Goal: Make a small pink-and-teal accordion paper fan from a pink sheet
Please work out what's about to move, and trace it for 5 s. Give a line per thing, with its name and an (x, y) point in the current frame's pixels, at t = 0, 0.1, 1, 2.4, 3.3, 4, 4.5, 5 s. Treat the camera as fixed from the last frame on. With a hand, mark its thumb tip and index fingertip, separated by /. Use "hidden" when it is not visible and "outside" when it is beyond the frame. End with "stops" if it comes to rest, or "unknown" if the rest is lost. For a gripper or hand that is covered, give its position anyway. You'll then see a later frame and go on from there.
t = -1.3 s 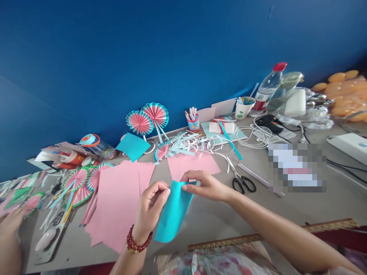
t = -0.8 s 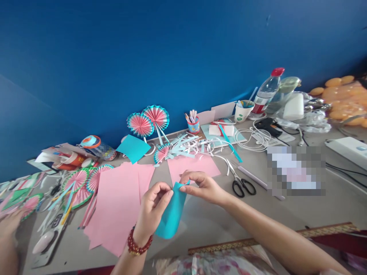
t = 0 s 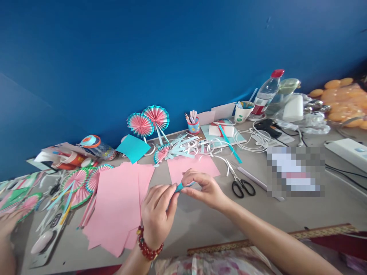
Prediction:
teal paper sheet: (179, 188) (179, 188) (180, 197) (180, 204) (181, 208) (183, 204) (185, 193) (184, 192)
left hand: (174, 194)/(178, 186) (174, 194)/(179, 186) (175, 194)/(180, 188) (176, 196)/(180, 191) (176, 195)/(180, 193) (179, 197)/(181, 188) (168, 200)/(173, 192) (185, 213)/(189, 213)
right hand: (182, 192)/(182, 188) (182, 192)/(182, 189) (183, 190)/(183, 183) (182, 191)/(184, 189) (182, 190)/(185, 190) (186, 187)/(188, 189) (203, 193)/(199, 192) (216, 209)/(200, 200)

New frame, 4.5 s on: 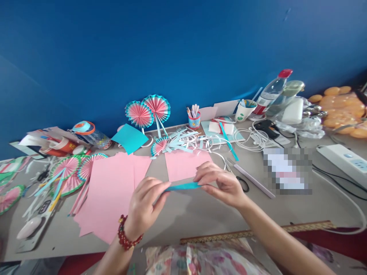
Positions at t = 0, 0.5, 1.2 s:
left hand: (165, 192)/(171, 185) (180, 206)/(184, 205) (174, 205)/(172, 208)
right hand: (203, 188)/(199, 187) (210, 203)/(196, 194) (204, 194)/(202, 199)

